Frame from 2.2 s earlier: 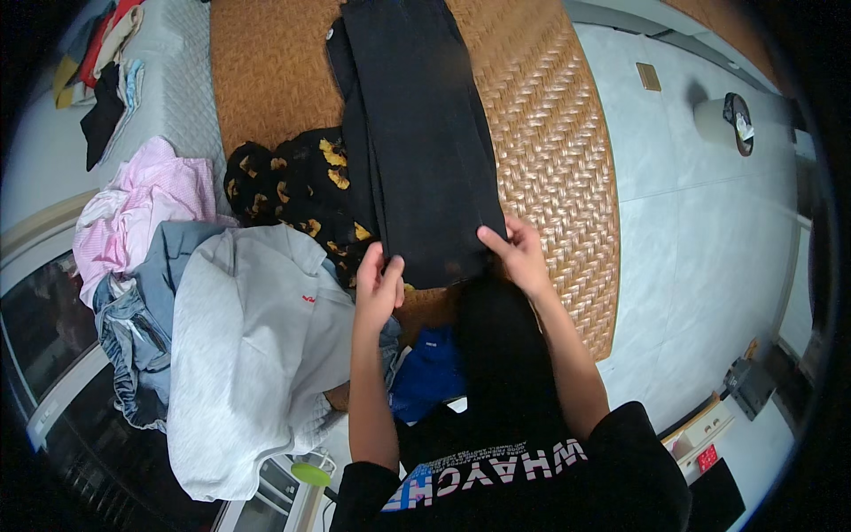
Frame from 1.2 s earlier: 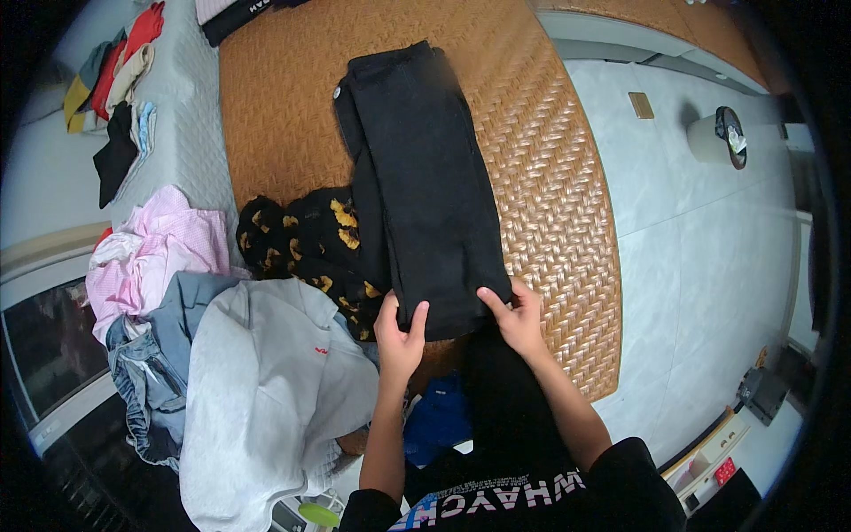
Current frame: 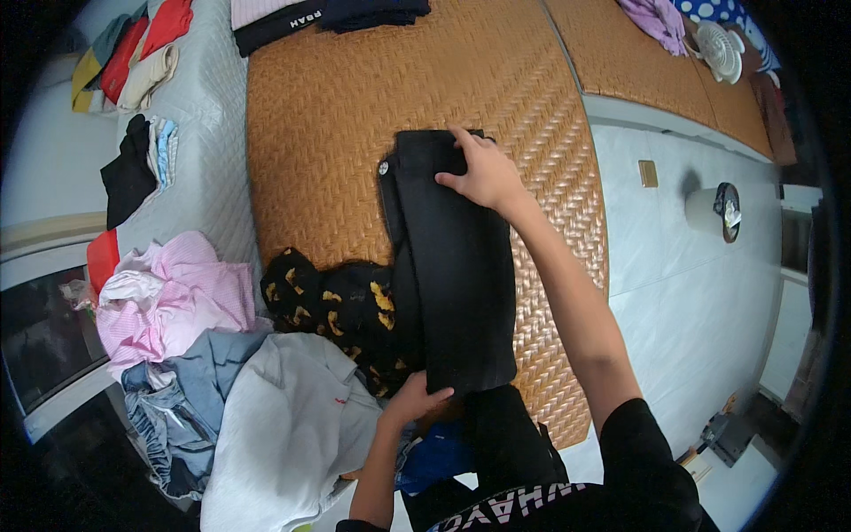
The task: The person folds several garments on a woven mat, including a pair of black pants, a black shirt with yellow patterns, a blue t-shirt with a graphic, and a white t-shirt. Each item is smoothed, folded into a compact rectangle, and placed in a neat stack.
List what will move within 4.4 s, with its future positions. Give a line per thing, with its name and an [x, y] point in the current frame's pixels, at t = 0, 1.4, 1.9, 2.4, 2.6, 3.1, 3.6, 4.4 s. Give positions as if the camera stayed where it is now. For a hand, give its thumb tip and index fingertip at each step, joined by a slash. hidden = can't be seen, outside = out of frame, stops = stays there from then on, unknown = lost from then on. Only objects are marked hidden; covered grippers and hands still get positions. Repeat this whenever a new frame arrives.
black pants: [452, 255] [447, 261] [448, 283] [426, 212] [456, 213] [473, 210] [471, 210] [448, 178]
left hand: [454, 390]/[447, 379] [438, 385]/[403, 367] [463, 267]/[478, 243] [440, 263]/[437, 216] [451, 247]/[450, 203] [435, 230]/[413, 207] [421, 199]/[414, 197] [418, 120]/[388, 116]
right hand: [442, 174]/[456, 130] [490, 360]/[507, 351] [490, 385]/[484, 378] [484, 191]/[456, 173] [551, 235]/[522, 217] [519, 236]/[555, 192] [506, 223]/[511, 204] [476, 110]/[492, 111]

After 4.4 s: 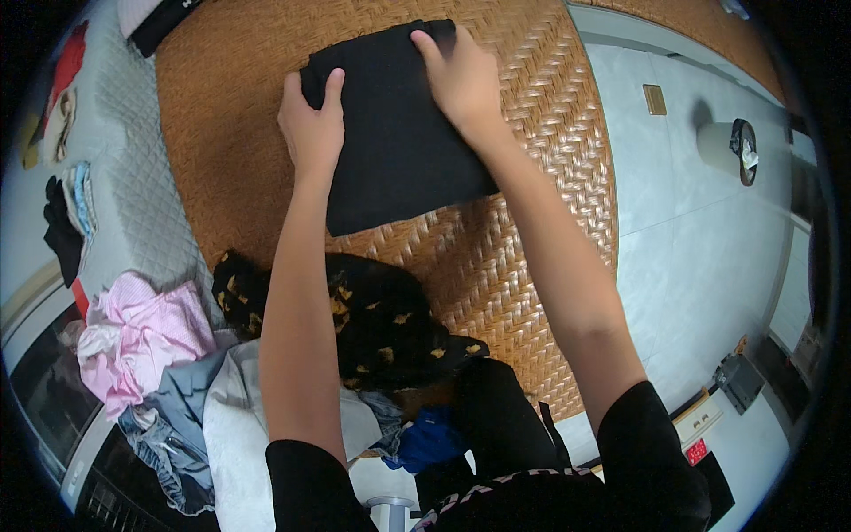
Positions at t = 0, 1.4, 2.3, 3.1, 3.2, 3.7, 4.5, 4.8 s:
black pants: [396, 133] [308, 75] [189, 54] [202, 122] [213, 147] [167, 174] [139, 182] [139, 182]
black shirt with yellow patterns: [375, 319] [375, 319] [375, 319] [375, 319] [375, 319] [375, 319] outside hidden
left hand: [341, 68]/[307, 72] [281, 148]/[273, 126] [297, 142]/[280, 125] [277, 169]/[271, 182] [297, 209]/[286, 209] [358, 460]/[348, 456] outside unknown
right hand: [420, 38]/[447, 36] [420, 131]/[471, 111] [290, 26]/[310, 9] [304, 76]/[324, 61] [325, 98]/[339, 75] [243, 109]/[284, 74] unknown

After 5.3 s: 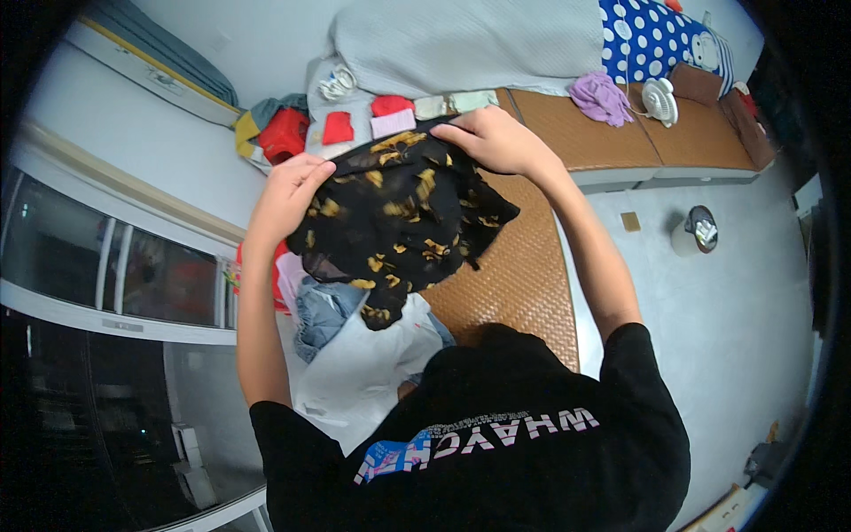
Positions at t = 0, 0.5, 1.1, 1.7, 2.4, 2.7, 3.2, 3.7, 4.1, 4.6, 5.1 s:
black shirt with yellow patterns: [396, 215] [409, 187] [381, 203] [392, 204] [470, 367] [475, 369] [478, 362] [465, 381] [450, 319] [432, 213] [401, 159]
left hand: [331, 167]/[327, 171] [311, 167]/[309, 157] [304, 85]/[338, 85] [346, 117]/[357, 141] [427, 391]/[426, 391] [417, 409]/[415, 400] [417, 419]/[414, 413] [356, 445]/[362, 437] [350, 295]/[351, 285] [408, 145]/[365, 147] [285, 115]/[306, 93]
right hand: [443, 136]/[451, 137] [422, 133]/[430, 109] [396, 108]/[413, 92] [381, 77]/[375, 30] [509, 381]/[531, 395] [504, 385]/[530, 377] [515, 405]/[516, 385] [541, 410]/[544, 407] [538, 298]/[543, 303] [425, 190]/[422, 123] [444, 74]/[434, 64]

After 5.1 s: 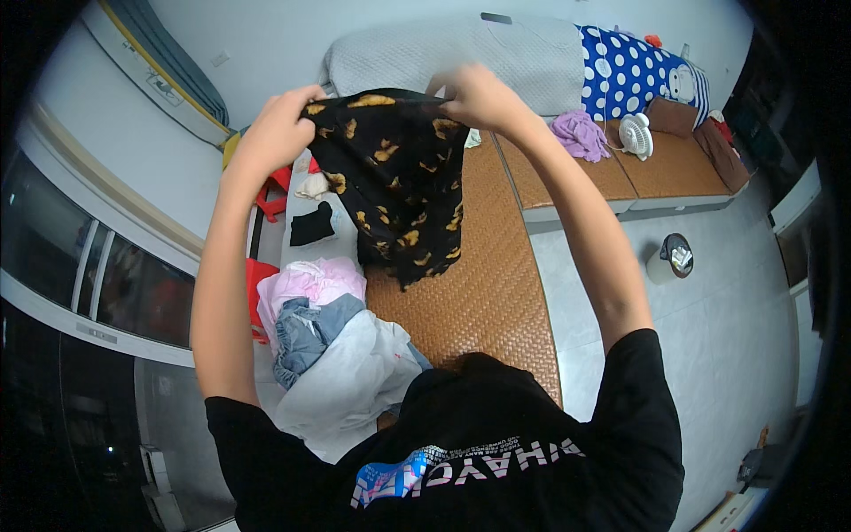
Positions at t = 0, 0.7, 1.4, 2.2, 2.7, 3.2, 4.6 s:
black shirt with yellow patterns: [396, 180] [313, 212] [340, 191] [351, 204] [390, 217] [445, 223] [426, 205]
left hand: [292, 124]/[314, 106] [268, 73]/[286, 43] [206, 131]/[214, 126] [227, 149]/[239, 151] [401, 243]/[343, 202] [352, 235]/[345, 233] [290, 210]/[277, 208]
right hand: [442, 101]/[433, 91] [356, 261]/[376, 228] [470, 150]/[471, 142] [476, 116]/[475, 93] [378, 124]/[369, 129] [498, 138]/[499, 124] [566, 137]/[560, 133]

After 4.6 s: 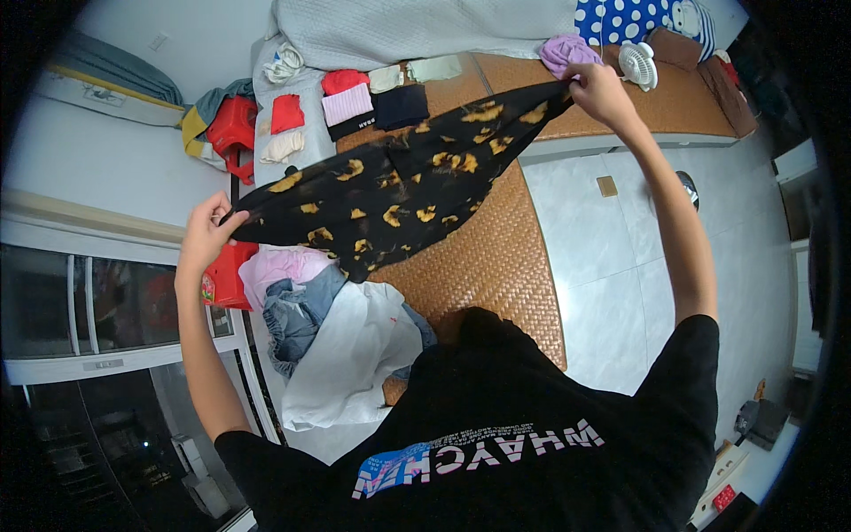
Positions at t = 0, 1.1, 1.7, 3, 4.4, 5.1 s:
black shirt with yellow patterns: [399, 186] [423, 125] [447, 216] [456, 236] [458, 246] [450, 235]
left hand: [242, 215]/[227, 218] [264, 183]/[267, 172] [373, 295]/[378, 292] [456, 296]/[451, 289] [451, 311]/[439, 289] [404, 286]/[391, 284]
right hand: [573, 84]/[565, 77] [584, 86]/[565, 76] [550, 250]/[542, 249] [489, 292]/[487, 285] [514, 301]/[512, 297] [528, 266]/[539, 259]

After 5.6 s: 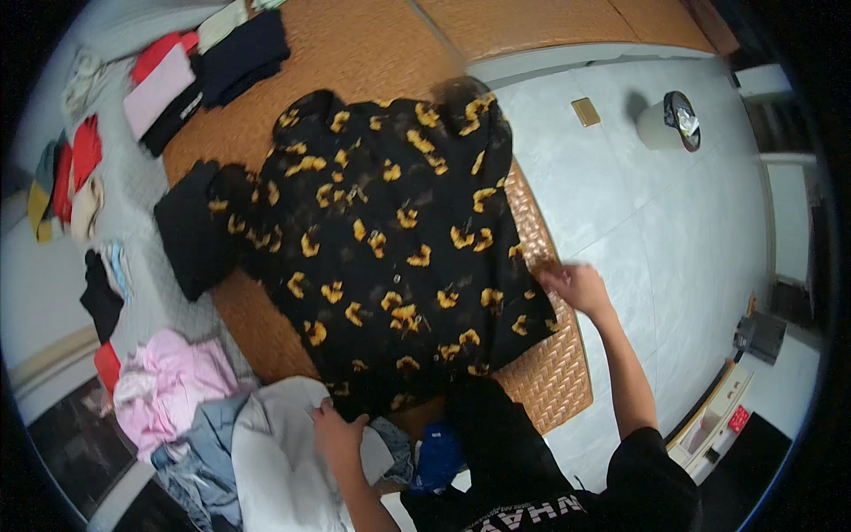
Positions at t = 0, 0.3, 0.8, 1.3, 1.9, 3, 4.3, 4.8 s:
black shirt with yellow patterns: [388, 246] [400, 243] [395, 245] [381, 227] [410, 209] [390, 248] [437, 207] [444, 208]
left hand: [356, 404]/[335, 397] [445, 156]/[443, 134] [453, 117]/[443, 99] [440, 96]/[439, 87] [535, 105]/[543, 97] [501, 138]/[518, 137] [584, 97]/[589, 91] [563, 66]/[560, 59]
right hand: [547, 271]/[558, 270] [497, 123]/[508, 125] [512, 147]/[510, 155] [518, 148]/[533, 129] [526, 141]/[539, 142] [517, 156]/[529, 148] [577, 150]/[585, 148] [593, 128]/[598, 131]

